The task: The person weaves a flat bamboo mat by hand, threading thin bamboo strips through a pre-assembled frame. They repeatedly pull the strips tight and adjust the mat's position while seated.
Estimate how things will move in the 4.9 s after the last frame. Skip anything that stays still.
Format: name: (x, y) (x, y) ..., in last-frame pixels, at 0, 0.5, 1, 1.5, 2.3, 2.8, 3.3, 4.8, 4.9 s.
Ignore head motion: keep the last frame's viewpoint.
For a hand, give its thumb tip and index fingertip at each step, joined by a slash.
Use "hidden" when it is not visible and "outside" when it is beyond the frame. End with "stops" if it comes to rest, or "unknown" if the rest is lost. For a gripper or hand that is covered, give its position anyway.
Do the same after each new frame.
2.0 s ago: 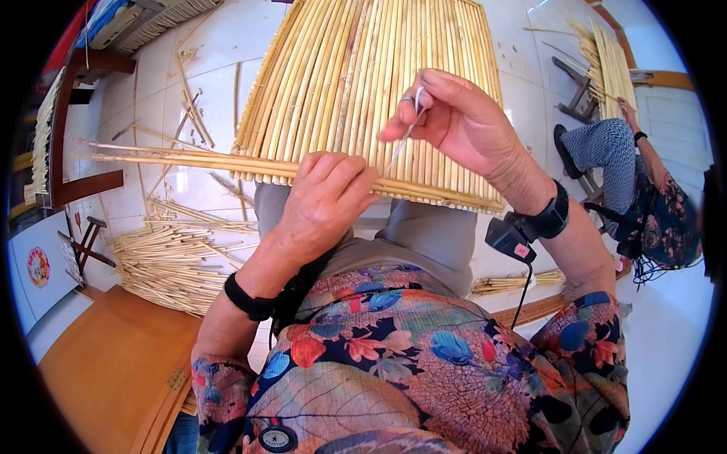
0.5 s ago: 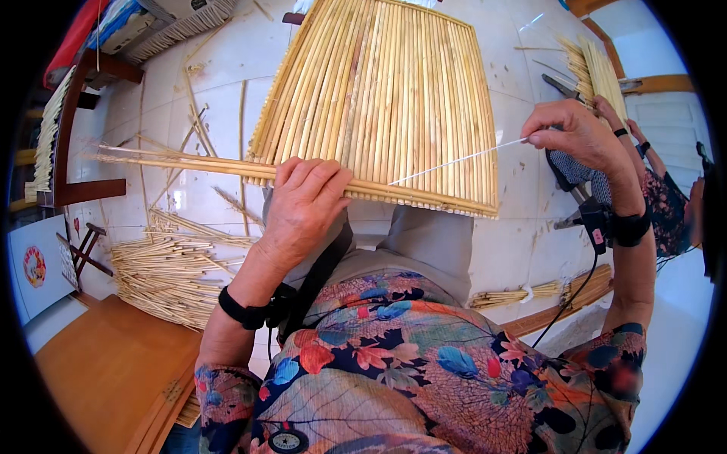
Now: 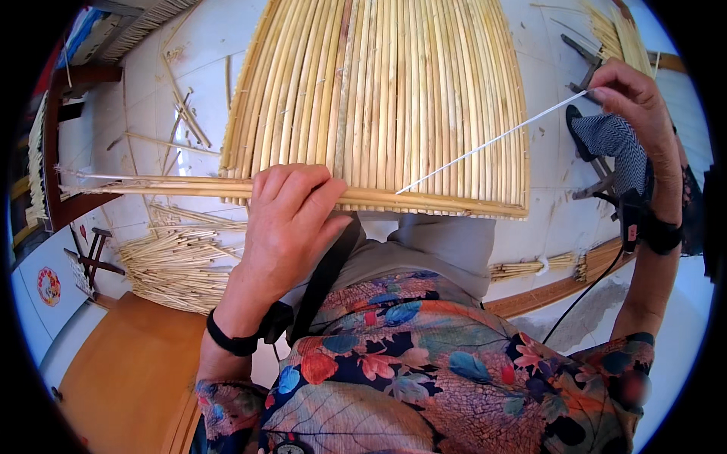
woven bamboo mat: (381, 91) (380, 98) (376, 103) (370, 114) (370, 121) (371, 120) (370, 103) (358, 112) (359, 112)
needle with white thread: (498, 138) (512, 139) (428, 173) (420, 188) (425, 188) (425, 188) (416, 197) (431, 196) (432, 196)
left hand: (332, 218)/(340, 186) (335, 217)/(338, 190) (332, 224)/(342, 200) (333, 230)/(340, 205) (336, 233)/(343, 208) (337, 234)/(344, 210) (338, 225)/(346, 203) (349, 216)/(356, 199) (349, 216)/(356, 200)
right hand: (595, 89)/(592, 89) (633, 60)/(613, 44) (451, 205)/(433, 190) (439, 222)/(418, 208) (441, 229)/(419, 213) (449, 234)/(426, 219) (441, 226)/(439, 218) (489, 206)/(478, 199) (488, 205)/(478, 199)

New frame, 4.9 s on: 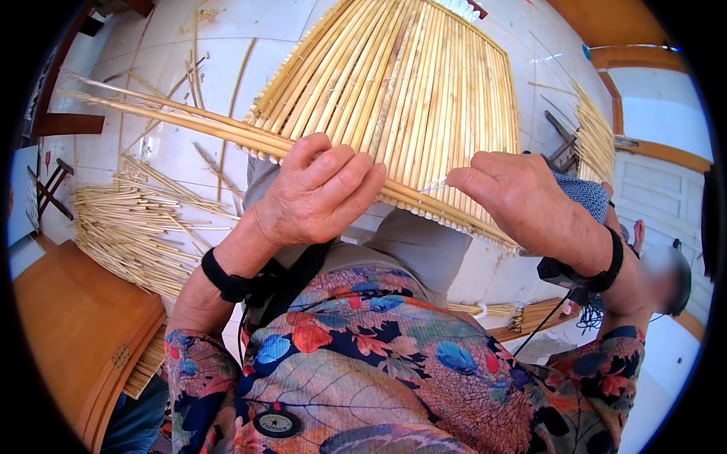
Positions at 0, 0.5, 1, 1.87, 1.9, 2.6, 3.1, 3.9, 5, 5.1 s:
woven bamboo mat: (398, 102) (397, 104) (399, 97) (403, 84) (409, 73) (565, 42) (573, 78) (535, 52) (657, 94) (648, 87)
needle with white thread: (435, 184) (428, 192) (422, 193) hidden hidden hidden hidden hidden hidden hidden
right hand: (478, 199)/(473, 190) (468, 205)/(465, 195) (462, 208)/(445, 190) (458, 182)/(452, 174) (470, 173)/(461, 164) (601, 100)/(589, 87) (601, 128)/(594, 113) (567, 176)/(573, 110) unknown

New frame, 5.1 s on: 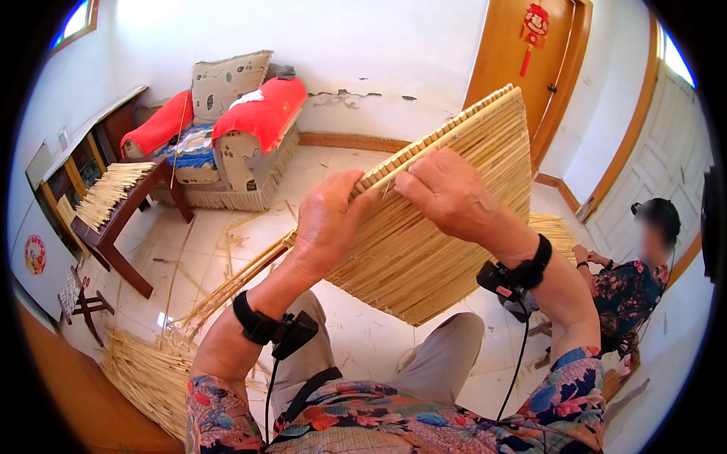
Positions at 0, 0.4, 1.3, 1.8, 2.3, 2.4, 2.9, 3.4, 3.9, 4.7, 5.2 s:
woven bamboo mat: (423, 227) (406, 235) (380, 229) (399, 242) (398, 269) (401, 262) (421, 211) (413, 205) (416, 226) (390, 283) (387, 284)
needle with white thread: (387, 187) (384, 192) (376, 205) (390, 285) (398, 334) (408, 341) (417, 237) (418, 240) (419, 244) (406, 351) (405, 361)
left hand: (371, 194)/(365, 177) (355, 195)/(346, 181) (352, 200)/(341, 181) (367, 274)/(367, 253) (371, 313)/(381, 294) (374, 299)/(385, 279) (382, 231)/(393, 199) (382, 219)/(387, 200) (395, 244)/(396, 221) (374, 352)/(382, 330) (345, 347)/(347, 332)
right hand: (415, 197)/(410, 185) (386, 196)/(383, 187) (390, 200)/(387, 211) (435, 302)/(423, 304) (399, 341)/(395, 342) (412, 330)/(408, 330) (422, 255)/(414, 257) (414, 225)/(408, 236) (403, 267)/(404, 274) (421, 322)/(405, 326) (408, 348)/(394, 351)

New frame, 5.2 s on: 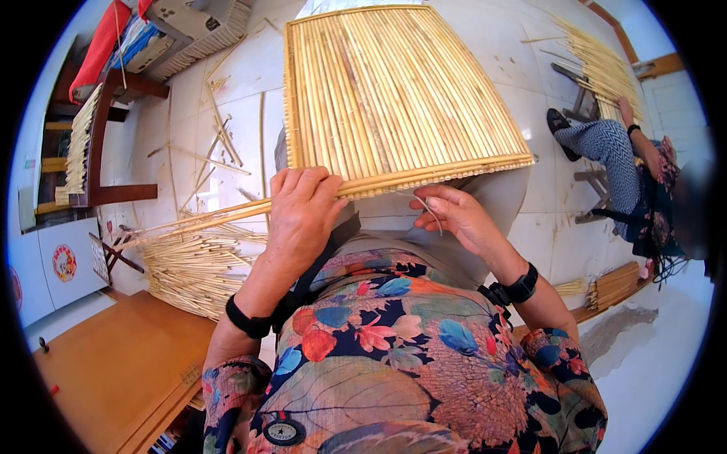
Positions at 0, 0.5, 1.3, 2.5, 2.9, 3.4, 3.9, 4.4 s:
woven bamboo mat: (392, 96) (375, 98) (367, 94) (358, 102) (357, 99) (358, 99) (359, 96) (361, 91)
needle with white thread: (429, 211) (415, 202) hidden hidden hidden hidden hidden hidden
left hand: (339, 203)/(337, 181) (319, 207)/(317, 183) (298, 215)/(290, 191) (298, 217)/(292, 202) (299, 218)/(294, 204) (300, 214)/(296, 199) (303, 211)/(299, 198) (313, 211)/(306, 182)
right hand: (433, 193)/(414, 192) (429, 233)/(425, 213) (412, 187)/(404, 166) (348, 206)/(345, 191) (347, 207)/(347, 193) (345, 206)/(347, 192) (345, 203)/(347, 189) (346, 201)/(343, 187)

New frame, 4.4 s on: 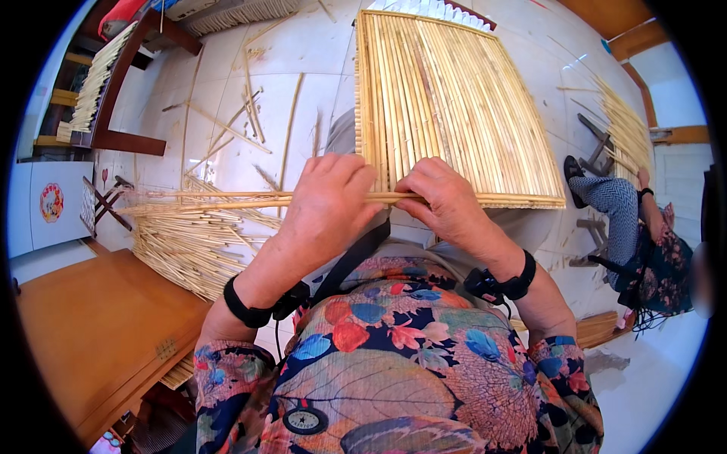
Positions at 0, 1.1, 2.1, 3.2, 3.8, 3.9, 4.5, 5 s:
woven bamboo mat: (449, 104) (464, 113) (478, 116) (479, 120) (463, 112) stops
needle with white thread: hidden (456, 224) hidden (445, 209) (462, 214) stops
left hand: (370, 208)/(374, 177) (368, 207)/(373, 170) (448, 213)/(469, 186) (415, 207)/(439, 177) (435, 210)/(457, 183) (437, 209)/(458, 182) (397, 200)/(411, 172) (350, 189)/(355, 173)
right hand: (402, 206)/(405, 191) (459, 240)/(453, 231) (492, 186)/(461, 188) (441, 218)/(430, 214) (460, 228)/(448, 227) stops

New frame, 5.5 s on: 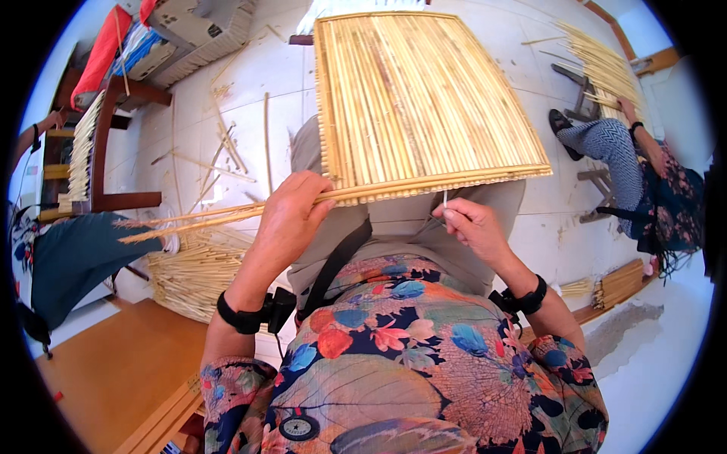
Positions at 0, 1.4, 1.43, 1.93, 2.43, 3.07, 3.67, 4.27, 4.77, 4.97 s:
woven bamboo mat: (418, 100) (445, 98) (447, 98) (466, 92) (497, 20) outside outside outside outside outside
needle with white thread: (445, 201) (429, 196) (431, 196) (447, 175) (534, 139) (592, 37) outside outside outside outside
left hand: (327, 203)/(325, 189) (386, 205)/(412, 168) (391, 202)/(420, 165) (414, 161)/(438, 128) (422, 36)/outside outside outside outside outside outside
right hand: (445, 212)/(434, 215) (434, 206)/(425, 209) (434, 206)/(425, 208) (456, 196)/(441, 192) (553, 176)/(548, 167) (661, 138)/(658, 130) outside outside outside outside

